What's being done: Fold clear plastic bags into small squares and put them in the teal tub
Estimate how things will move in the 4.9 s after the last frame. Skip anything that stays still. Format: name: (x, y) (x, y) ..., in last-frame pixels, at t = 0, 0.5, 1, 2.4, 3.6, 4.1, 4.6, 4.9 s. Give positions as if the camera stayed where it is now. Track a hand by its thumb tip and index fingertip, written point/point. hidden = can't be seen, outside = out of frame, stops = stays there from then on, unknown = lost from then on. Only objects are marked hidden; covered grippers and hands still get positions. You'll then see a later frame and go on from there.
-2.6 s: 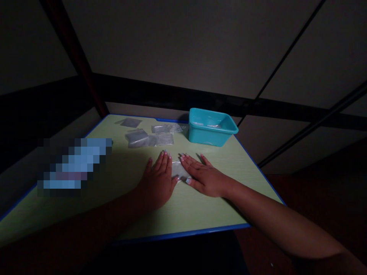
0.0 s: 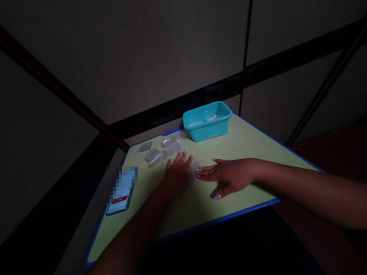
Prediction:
clear plastic bag: (193, 170) (191, 173) (193, 174) (192, 168) (200, 166) stops
left hand: (192, 172)/(193, 159) (186, 164)/(187, 155) (195, 184)/(193, 164) (191, 180)/(184, 157) (208, 192)/(202, 167) (207, 192)/(200, 169) stops
right hand: (217, 200)/(195, 179) (219, 202)/(196, 178) (217, 198)/(195, 176) (205, 174)/(196, 154) (204, 154)/(204, 150) (204, 155)/(205, 154) (203, 158)/(202, 152) (207, 158)/(207, 157)

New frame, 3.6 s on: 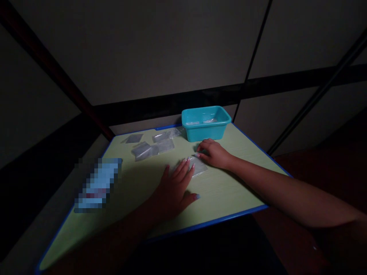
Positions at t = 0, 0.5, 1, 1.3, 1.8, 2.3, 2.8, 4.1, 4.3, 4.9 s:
left hand: (197, 194)/(194, 168) (196, 194)/(190, 170) (196, 194)/(190, 170) (197, 194)/(190, 170) (196, 194)/(190, 169) (187, 184)/(189, 175) (187, 183)/(189, 174) (189, 185)/(193, 174) (189, 186)/(193, 174) (192, 187)/(195, 175)
right hand: (197, 155)/(197, 152) (197, 157)/(198, 155) (196, 159)/(195, 154) (199, 160)/(199, 159) (199, 160)/(201, 161) (197, 160)/(202, 159) (199, 161)/(204, 162) (201, 162)/(204, 161) (201, 162)/(204, 162) (199, 159)/(205, 159)

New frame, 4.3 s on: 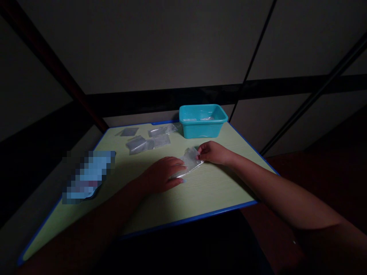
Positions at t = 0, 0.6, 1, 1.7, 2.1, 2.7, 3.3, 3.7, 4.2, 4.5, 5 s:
clear plastic bag: (189, 162) (189, 160) (189, 158) (188, 157) (186, 157) (185, 162) (174, 166) (175, 169) (178, 173) (176, 171) (178, 168)
left hand: (183, 181)/(187, 170) (185, 182)/(189, 171) (187, 185)/(190, 170) (190, 195)/(194, 167) (190, 191)/(192, 164) (182, 181)/(186, 164) (170, 180)/(169, 157) (171, 173)/(169, 157) (168, 174)/(168, 152) (174, 168)/(175, 151) (176, 170)/(184, 153)
right hand: (196, 159)/(199, 158) (194, 156)/(200, 156) (191, 153)/(198, 153) (193, 154)/(197, 155) (189, 159)/(186, 152) (189, 164)/(182, 157) (186, 172)/(171, 156) (183, 177)/(167, 164) (180, 185)/(167, 172) (180, 184)/(168, 173) (196, 210)/(173, 180)

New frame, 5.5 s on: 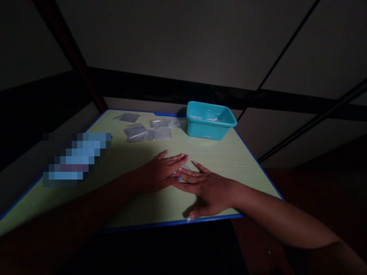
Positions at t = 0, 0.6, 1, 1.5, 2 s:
right hand: (190, 221)/(172, 182) (189, 221)/(173, 183) (194, 222)/(172, 187) (193, 215)/(173, 184) (194, 192)/(183, 185)

